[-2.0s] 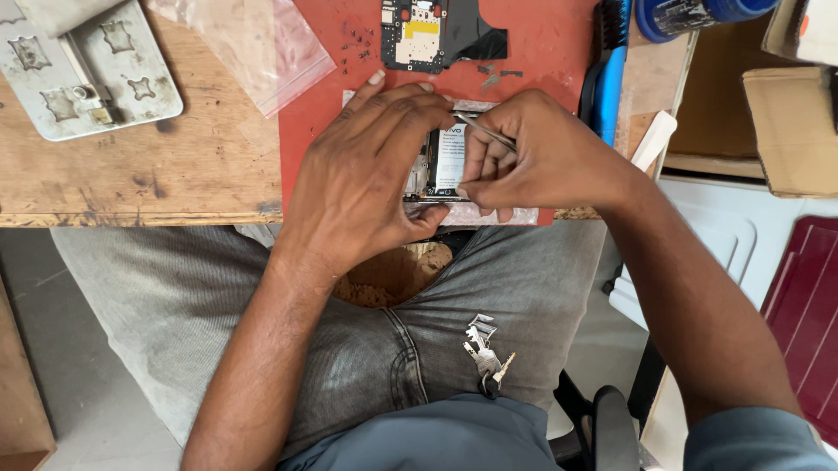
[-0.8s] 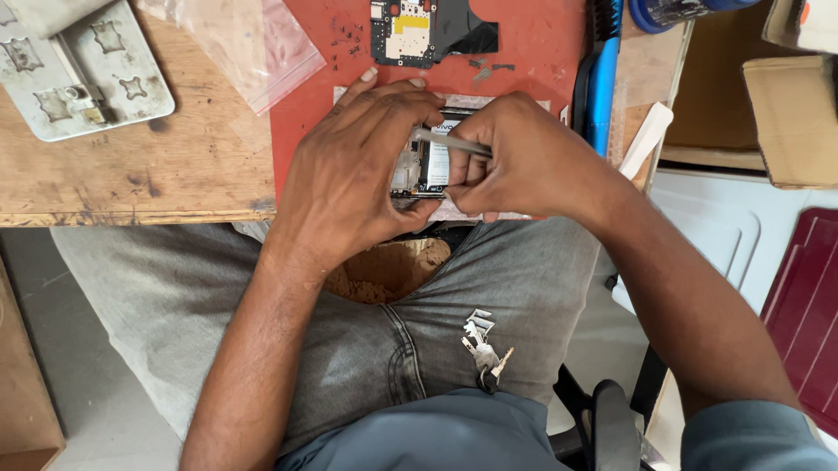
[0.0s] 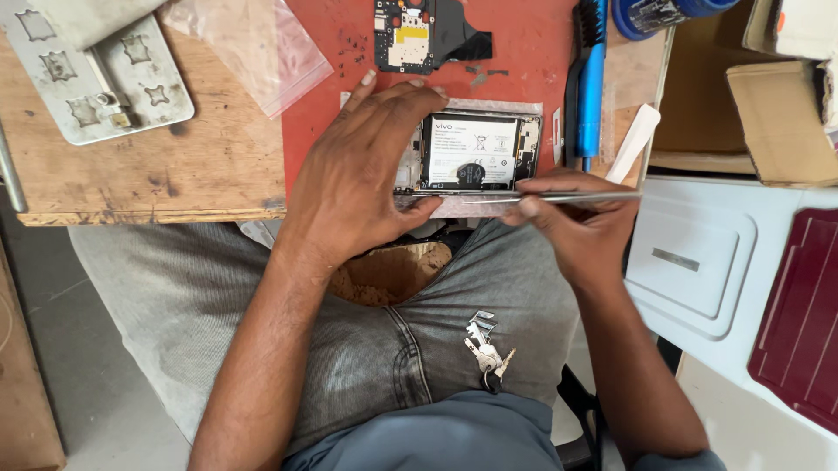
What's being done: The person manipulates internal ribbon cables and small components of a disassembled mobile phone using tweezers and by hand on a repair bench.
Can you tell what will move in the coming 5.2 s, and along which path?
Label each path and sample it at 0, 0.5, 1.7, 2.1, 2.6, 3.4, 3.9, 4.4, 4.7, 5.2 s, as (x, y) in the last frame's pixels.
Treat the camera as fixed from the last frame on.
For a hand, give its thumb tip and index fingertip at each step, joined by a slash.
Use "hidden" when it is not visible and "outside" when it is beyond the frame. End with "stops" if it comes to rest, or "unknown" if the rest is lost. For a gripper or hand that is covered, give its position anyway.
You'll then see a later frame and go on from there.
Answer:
metal tweezers: (557, 198) (545, 214) (541, 222) (541, 220) (540, 207) (540, 210) (541, 208) (536, 210) (531, 202) (583, 195)
left hand: (437, 197)/(436, 98) (445, 195)/(441, 98) (440, 199)/(437, 99) (439, 200)/(438, 97) (439, 199)/(438, 99) (439, 202)/(437, 98) (442, 201)/(440, 97) (440, 204)/(440, 100) (441, 200)/(440, 100) (427, 204)/(411, 158)
right hand: (528, 199)/(530, 190) (513, 202)/(521, 197) (507, 217)/(512, 201) (511, 212)/(512, 198) (527, 196)/(511, 194) (517, 203)/(510, 194) (525, 198)/(516, 191) (526, 202)/(510, 194) (532, 192)/(508, 190) (593, 177)/(556, 196)

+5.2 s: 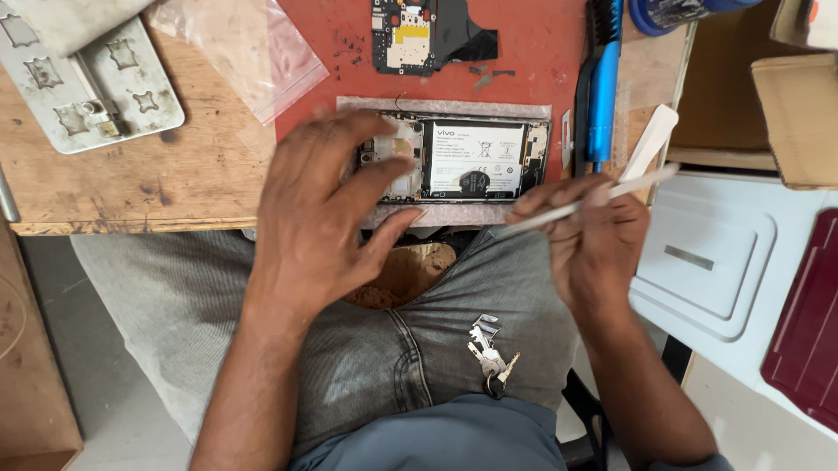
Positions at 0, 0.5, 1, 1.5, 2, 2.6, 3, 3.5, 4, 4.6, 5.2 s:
metal tweezers: (587, 201) (554, 163) (552, 154) (555, 159) (561, 201) (547, 218) (540, 221) (542, 211) (546, 212) (538, 216) (609, 201)
left hand: (420, 213)/(401, 166) (408, 210)/(404, 200) (404, 208)/(398, 201) (403, 208)/(397, 201) (379, 200)/(384, 182) (407, 217)/(385, 121) (400, 216)/(385, 124) (401, 208)/(379, 132) stops
right hand: (597, 183)/(557, 202) (549, 158)/(518, 192) (552, 146)/(519, 185) (563, 146)/(507, 186) (515, 198)/(521, 181) (504, 215)/(507, 200) (494, 218)/(494, 204) (501, 216)/(506, 201) (503, 211)/(504, 200) (496, 214)/(495, 199) (558, 192)/(548, 216)

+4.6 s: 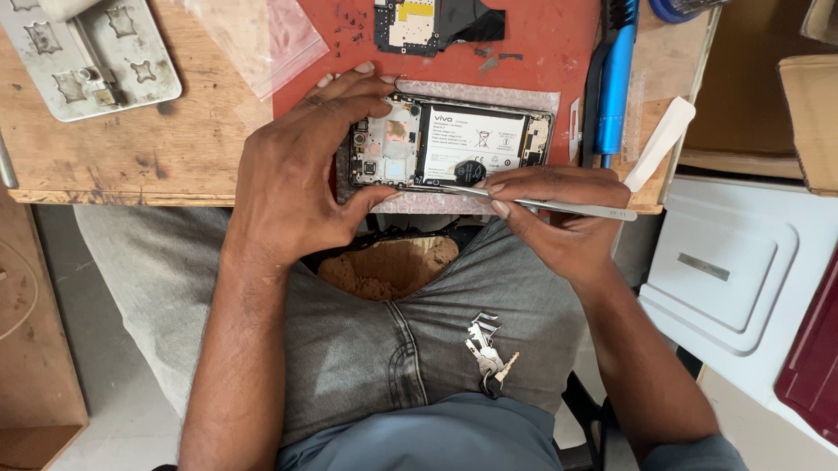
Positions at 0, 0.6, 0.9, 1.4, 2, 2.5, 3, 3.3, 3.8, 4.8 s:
metal tweezers: (540, 203) (612, 187) (493, 234) (465, 225) (465, 226) (506, 200) (506, 180) (517, 183) (515, 193) (526, 204)
small orange and black flex cable: hidden hidden hidden hidden hidden hidden (445, 191) (437, 191) (439, 196) (449, 210)
left hand: (398, 189)/(379, 107) (395, 190)/(376, 110) (392, 191)/(369, 113) (390, 193)/(365, 111) (394, 193)/(358, 103) (396, 203)/(359, 121) (450, 209)/(442, 217) (442, 207)/(438, 211) (448, 209)/(443, 210) (455, 223)/(452, 217)
right hand: (497, 199)/(496, 184) (560, 175)/(548, 200) (460, 207)/(456, 187) (449, 205)/(448, 190) (449, 213)/(455, 194) (477, 195)/(481, 197) (479, 214)/(476, 211) (489, 214)/(479, 205) (474, 230)/(475, 215) (485, 237)/(486, 224)

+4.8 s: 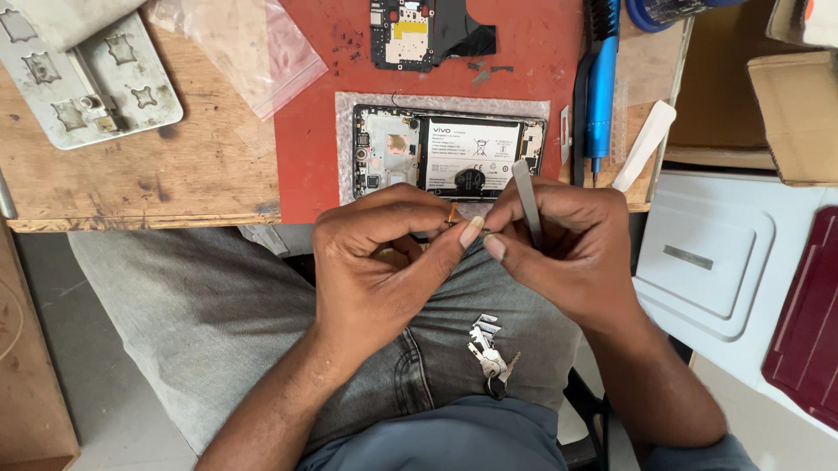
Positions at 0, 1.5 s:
metal tweezers: (529, 207) (609, 246)
small orange and black flex cable: (456, 217) (423, 231)
left hand: (464, 229)/(461, 223) (442, 232)/(429, 253)
right hand: (491, 241)/(492, 228) (593, 230)/(574, 233)

